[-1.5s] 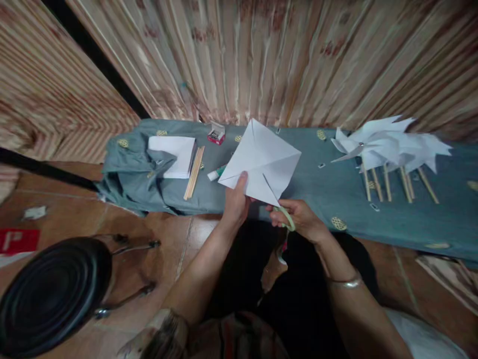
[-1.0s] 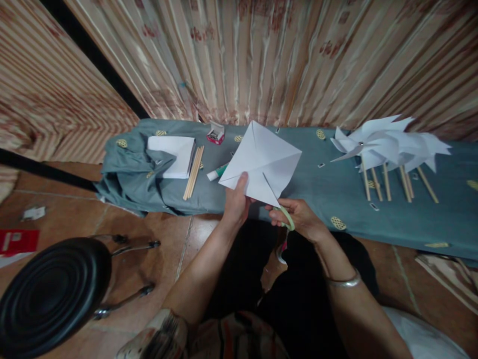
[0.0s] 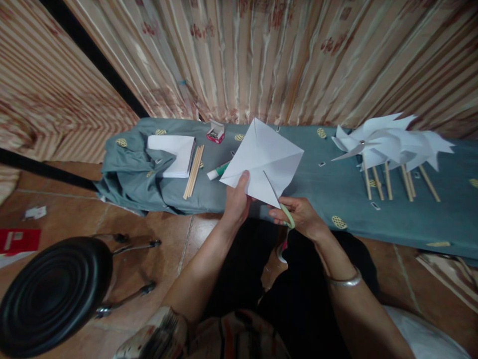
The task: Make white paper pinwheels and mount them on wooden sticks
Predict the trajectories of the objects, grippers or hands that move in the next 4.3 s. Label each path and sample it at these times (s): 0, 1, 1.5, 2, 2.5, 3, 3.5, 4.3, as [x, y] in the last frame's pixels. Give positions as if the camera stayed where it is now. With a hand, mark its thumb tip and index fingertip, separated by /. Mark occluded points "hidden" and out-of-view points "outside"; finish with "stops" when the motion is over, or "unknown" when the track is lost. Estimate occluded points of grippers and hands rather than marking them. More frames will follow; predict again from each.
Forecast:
white paper square with diagonal slits: [261, 163] [265, 194] [272, 180] [245, 161] [245, 156] [250, 156] [250, 156] [253, 159]
green-handled scissors: [282, 207] [303, 191] [306, 185] [284, 204] [278, 210] stops
left hand: [251, 169]/[248, 165] [256, 186]/[254, 184] [275, 203]/[270, 195] [249, 173]/[238, 160] [250, 169]/[235, 153] [252, 172]/[242, 157] [252, 171]/[242, 157] [254, 174]/[245, 160]
right hand: [266, 218]/[272, 217] [285, 199]/[288, 191] [285, 189]/[292, 182] [274, 213]/[271, 210] [267, 220]/[267, 220] stops

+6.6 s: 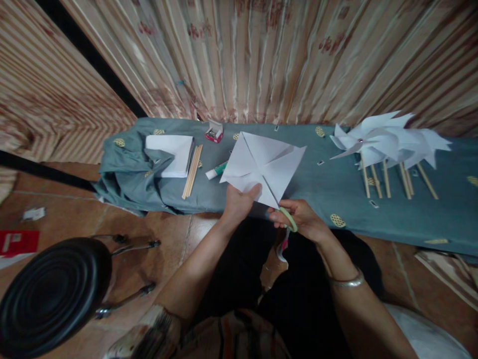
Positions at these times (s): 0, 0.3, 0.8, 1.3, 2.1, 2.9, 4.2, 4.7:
green-handled scissors: [280, 207] [281, 208] [281, 208] [292, 204] [319, 187] [314, 189] [321, 186] [321, 186]
left hand: [260, 183]/[255, 174] [261, 186]/[255, 173] [262, 185]/[254, 172] [257, 173]/[250, 164] [249, 182]/[234, 160] [266, 194]/[270, 184] stops
right hand: [266, 219]/[267, 216] [266, 220]/[267, 216] [267, 217]/[274, 220] [279, 211]/[287, 213] [316, 193]/[328, 188] [314, 197]/[323, 187] [279, 172]/[287, 159] [297, 172]/[295, 161]

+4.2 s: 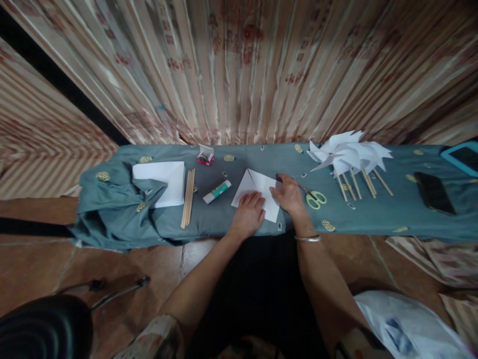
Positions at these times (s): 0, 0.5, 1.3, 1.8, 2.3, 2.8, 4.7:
green and white glue stick: [217, 191] [217, 191] [217, 191] [217, 191] [218, 192] [254, 208] [276, 181]
white glue stick cap: [208, 198] [208, 198] [208, 198] [208, 198] [209, 199] [241, 216] [200, 200]
left hand: [264, 211]/[265, 201] [264, 212]/[265, 201] [192, 221]/[190, 212] [203, 214]/[203, 204] [213, 205]/[211, 190] [249, 216]/[251, 209] [266, 216]/[266, 199]
right hand: [272, 188]/[277, 175] [288, 187]/[284, 176] [269, 199]/[266, 192] [269, 205]/[264, 200] [269, 204]/[264, 200] [252, 209]/[247, 208] [265, 186]/[268, 188]

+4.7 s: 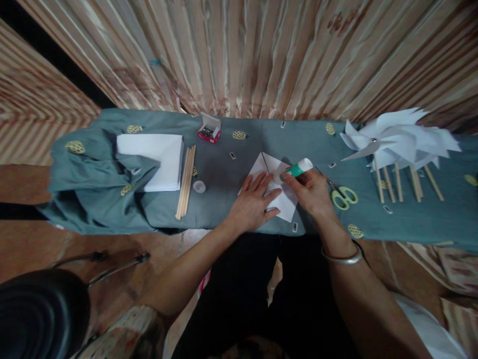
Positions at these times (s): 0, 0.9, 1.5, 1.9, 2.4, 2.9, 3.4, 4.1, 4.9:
white paper square with diagonal slits: [272, 183] [269, 184] [268, 184] [269, 185] [269, 185] [269, 184] [269, 185] [272, 185] [276, 198]
green and white glue stick: [298, 170] [290, 170] [286, 172] [285, 175] [287, 178] [292, 179] [293, 176] [311, 167] [282, 179]
left hand: [278, 212]/[280, 191] [277, 212]/[281, 195] [277, 212]/[280, 196] [278, 211]/[280, 195] [279, 212]/[279, 195] [279, 212]/[281, 193] [280, 213]/[283, 194] [280, 213]/[282, 193] [211, 192]/[211, 182]
right hand: [283, 176]/[285, 178] [277, 176]/[281, 177] [273, 177]/[278, 179] [273, 180]/[277, 181] [275, 184]/[277, 182] [280, 186]/[280, 181] [280, 184]/[282, 181] [302, 163]/[302, 167] [285, 173]/[279, 174]

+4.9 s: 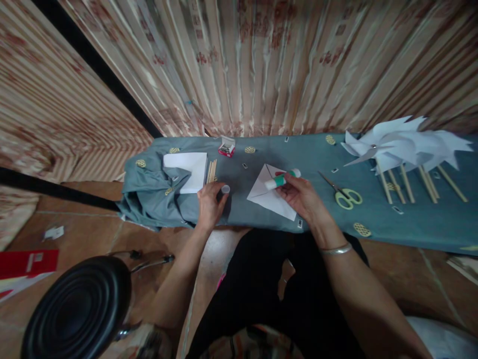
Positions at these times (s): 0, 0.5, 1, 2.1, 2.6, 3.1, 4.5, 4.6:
green and white glue stick: [282, 179] [273, 184] [270, 186] [235, 183] stops
white glue stick cap: [225, 189] [251, 192] [254, 193] [225, 189] stops
left hand: [228, 193]/[228, 186] [255, 197]/[255, 184] [254, 198]/[256, 185] [269, 212]/[270, 199] [274, 206]/[274, 206] [274, 206]/[277, 199] stops
right hand: [283, 174]/[281, 176] [276, 182]/[277, 179] [274, 185]/[275, 182] [305, 187]/[304, 185] [297, 198]/[294, 195] [285, 196]/[286, 198] stops

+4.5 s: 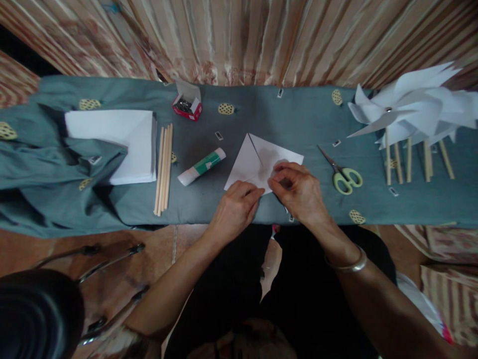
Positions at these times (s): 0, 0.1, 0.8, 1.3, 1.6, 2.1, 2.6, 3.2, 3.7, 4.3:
white paper square with diagonal slits: [264, 168] [264, 168] [263, 167] [263, 167] [263, 166] [262, 166] [263, 168] [266, 174] [268, 174] [270, 177]
left hand: [259, 198]/[266, 192] [259, 198]/[266, 192] [259, 197]/[266, 193] [260, 198]/[265, 194] [260, 198]/[264, 193] [260, 198]/[264, 193] [261, 199]/[264, 194] [265, 205]/[271, 195] [276, 209]/[275, 205] [268, 214]/[273, 208]
right hand: [272, 180]/[271, 185] [272, 180]/[270, 184] [274, 185]/[256, 177] [268, 186]/[256, 177] [271, 187]/[256, 176] [274, 186]/[258, 173] [289, 165]/[285, 145] [297, 187]/[294, 176] [315, 184]/[305, 181] [287, 200]/[284, 200]

